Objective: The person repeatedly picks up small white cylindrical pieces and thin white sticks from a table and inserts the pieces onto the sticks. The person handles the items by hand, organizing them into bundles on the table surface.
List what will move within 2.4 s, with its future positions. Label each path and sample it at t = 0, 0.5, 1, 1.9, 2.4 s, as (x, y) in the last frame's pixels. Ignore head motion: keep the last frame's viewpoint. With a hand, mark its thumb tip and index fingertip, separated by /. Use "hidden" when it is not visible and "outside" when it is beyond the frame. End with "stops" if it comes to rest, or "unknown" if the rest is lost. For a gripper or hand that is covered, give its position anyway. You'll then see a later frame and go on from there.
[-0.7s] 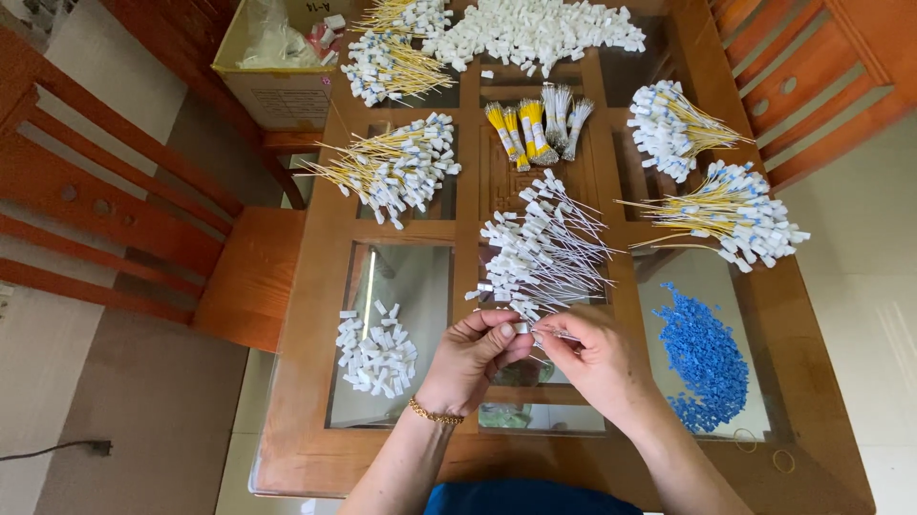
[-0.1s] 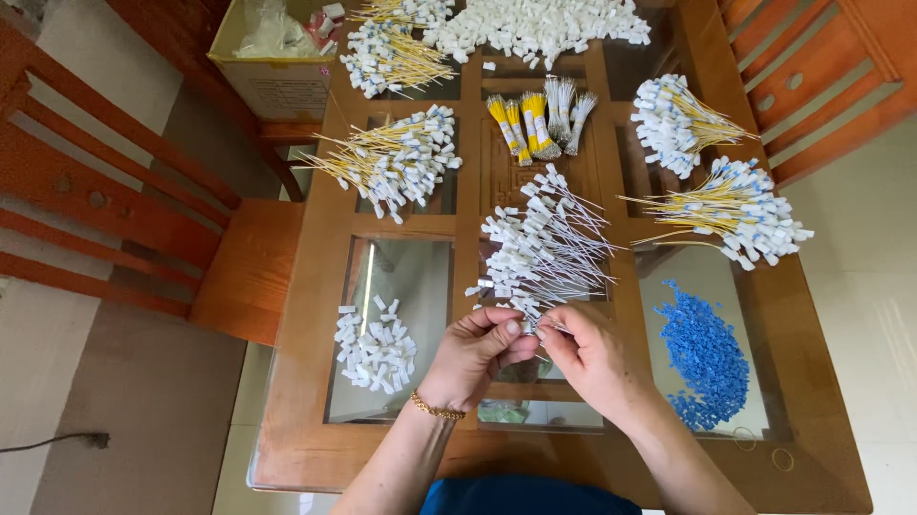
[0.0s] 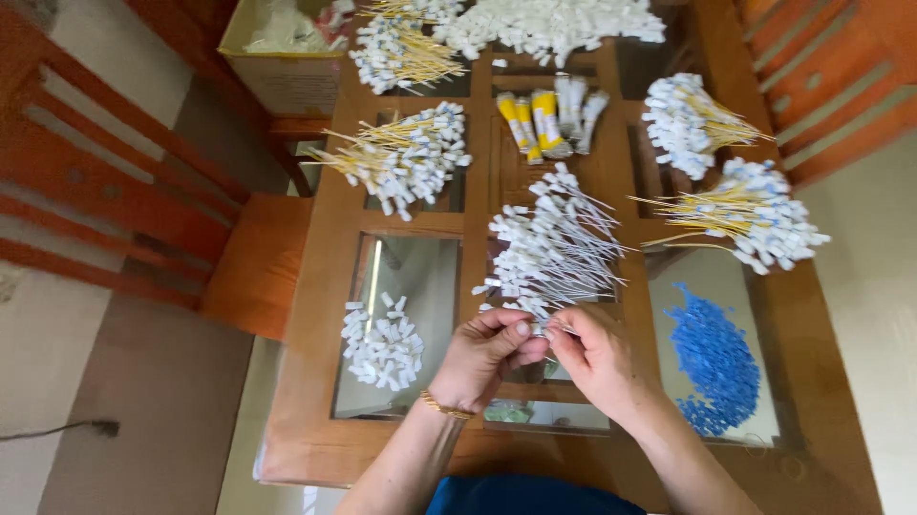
small white cylindrical piece: hidden hidden (448, 290) (528, 319) (532, 321)
left hand: (525, 324)/(529, 318) (430, 307)/(416, 294) (451, 299)/(446, 291) (521, 322)/(524, 311) (523, 326)/(524, 311)

